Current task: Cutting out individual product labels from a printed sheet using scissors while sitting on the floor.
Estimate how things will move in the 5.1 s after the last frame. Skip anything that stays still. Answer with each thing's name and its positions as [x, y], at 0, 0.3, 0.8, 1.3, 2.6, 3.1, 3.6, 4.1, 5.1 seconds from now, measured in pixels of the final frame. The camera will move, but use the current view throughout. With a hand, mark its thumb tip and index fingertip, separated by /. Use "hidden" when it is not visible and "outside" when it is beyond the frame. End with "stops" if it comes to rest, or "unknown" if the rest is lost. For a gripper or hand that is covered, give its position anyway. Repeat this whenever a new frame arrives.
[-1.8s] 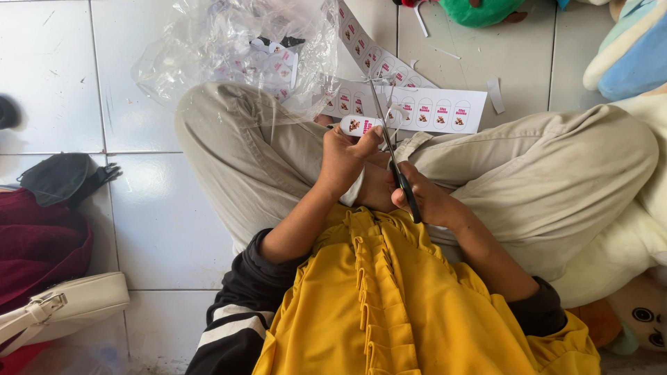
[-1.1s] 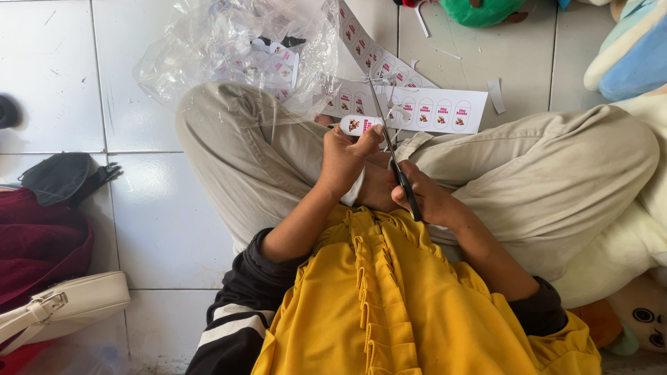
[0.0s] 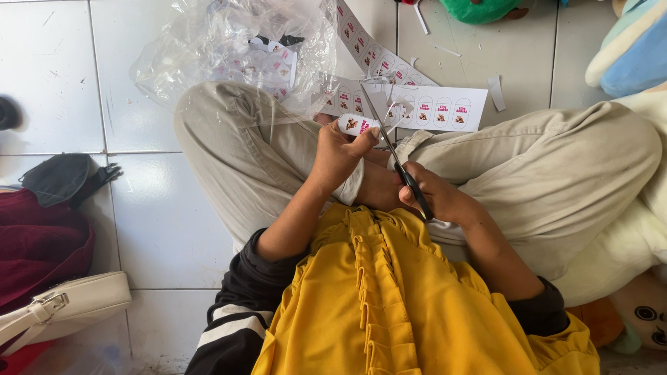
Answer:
black and yellow scissors: [397, 158] [396, 158] [397, 162] [396, 164] [395, 163] [396, 163] [396, 160] [418, 136] [473, 119]
small rounded product label: [357, 125] [358, 125] [356, 126] [355, 127] [357, 128] [357, 128] [358, 128] [358, 120] [411, 147]
left hand: [378, 130]/[372, 132] [378, 131]/[372, 133] [373, 136]/[367, 137] [372, 137]/[365, 135] [372, 139]/[367, 138] [371, 139]/[365, 139] [373, 140]/[368, 139] [371, 119]/[372, 129] [396, 143]/[401, 149]
right hand: [395, 189]/[399, 185] [396, 188]/[399, 185] [397, 195]/[401, 189] [399, 200]/[402, 194] [393, 195]/[396, 188] [395, 195]/[400, 190] [393, 195]/[400, 187] [401, 158]/[403, 156] [422, 148]/[438, 133]

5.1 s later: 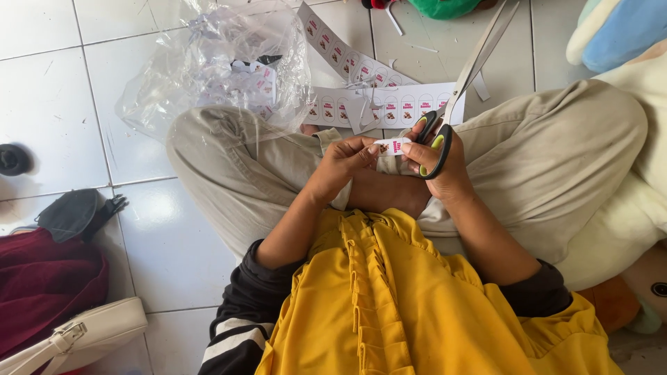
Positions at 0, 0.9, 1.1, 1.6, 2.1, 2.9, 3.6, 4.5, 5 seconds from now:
black and yellow scissors: [447, 112] [467, 114] [467, 111] [460, 115] [492, 112] [459, 49] outside outside outside
small rounded product label: [392, 147] [359, 132] [268, 109] [263, 65] hidden hidden hidden hidden hidden
long printed label strip: [385, 107] [385, 107] [385, 107] [385, 107] [385, 107] [385, 107] [433, 74] [333, 74] [355, 64]
left hand: [376, 145]/[383, 149] [344, 140]/[345, 131] [253, 121]/[252, 106] [250, 74]/[249, 70] [235, 80]/[231, 64] [355, 122]/[354, 91] [344, 127]/[338, 96] [352, 90]/[356, 72] [324, 66]/[335, 49]
right hand: [402, 146]/[415, 130] [425, 130]/[436, 127] [424, 132]/[432, 130] [423, 134]/[428, 133] [451, 124]/[455, 125] [459, 81]/[471, 68] [508, 51]/[523, 19] [462, 41]/[488, 7] [473, 45]/[500, 18]

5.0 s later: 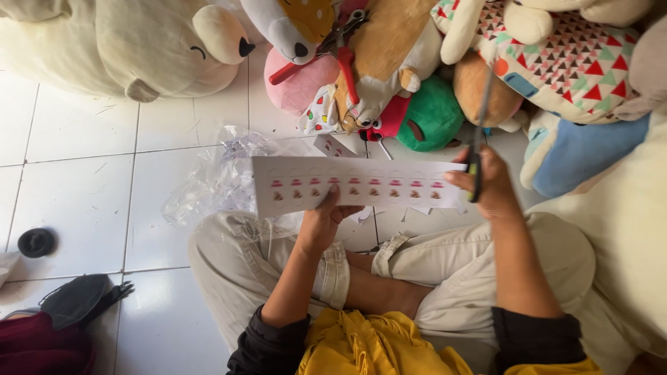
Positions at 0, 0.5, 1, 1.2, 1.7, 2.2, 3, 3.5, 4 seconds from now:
black and yellow scissors: [476, 146] [554, 125] [529, 136] [537, 134] [551, 141] [545, 144] [524, 146] [449, 154] [439, 205]
long printed label strip: [356, 184] [428, 160] [422, 160] [415, 163] [446, 142] [439, 158] [420, 163] [357, 176] [333, 156]
left hand: [333, 185]/[342, 173] [348, 176]/[361, 168] [346, 184]/[349, 180] [331, 176]/[334, 172] [314, 171]/[309, 157] [342, 173]/[339, 166] [382, 201]/[388, 197] [376, 196]/[380, 200] [353, 172]/[357, 164]
right hand: [444, 176]/[461, 159] [517, 146]/[549, 136] [502, 152]/[533, 142] [497, 150]/[525, 144] [514, 153]/[536, 149] [510, 153]/[520, 151] [493, 163]/[489, 140] [418, 171]/[433, 164] [421, 221]/[426, 215]

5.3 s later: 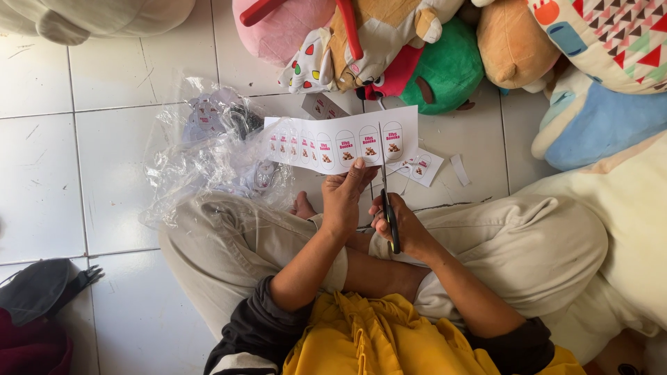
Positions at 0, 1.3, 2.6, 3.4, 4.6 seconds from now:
black and yellow scissors: [385, 191] [387, 190] [394, 187] [401, 186] [494, 182]
long printed label strip: [336, 143] [334, 142] [343, 147] [332, 150] [350, 194]
left hand: [362, 157]/[366, 153] [362, 155]/[368, 152] [372, 166]/[374, 161] [373, 171]/[377, 169] [389, 159]/[381, 132]
right hand: [377, 223]/[376, 206] [377, 214]/[378, 211] [388, 204]/[386, 210] [392, 195]/[393, 207] [484, 189]/[470, 199]

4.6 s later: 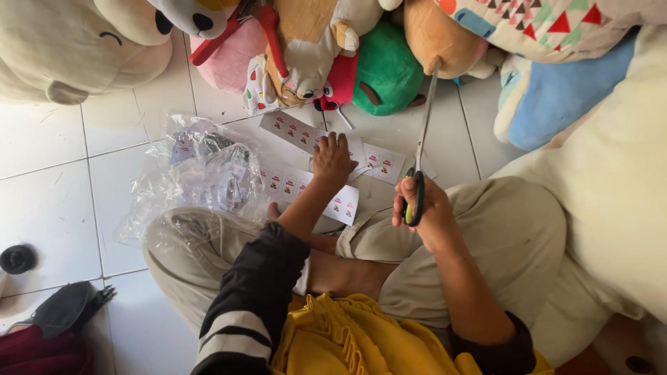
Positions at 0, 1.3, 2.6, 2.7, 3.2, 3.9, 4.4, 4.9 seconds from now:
black and yellow scissors: [417, 170] [356, 161] [329, 209] stops
rectangular single-label paper piece: [351, 152] [314, 180] [289, 162] [290, 163] [292, 162] [290, 162] stops
left hand: [354, 163]/[341, 138] [292, 179]/[305, 193] [281, 167]/[291, 177] [283, 168]/[292, 177] [283, 168]/[292, 176] [281, 167]/[290, 175] stops
right hand: [407, 177]/[400, 189] [319, 194]/[335, 173] [328, 255]/[329, 228] [327, 252]/[328, 228] [326, 250]/[329, 227] [326, 248]/[330, 227] [327, 248]/[333, 230] [325, 243]/[330, 230]

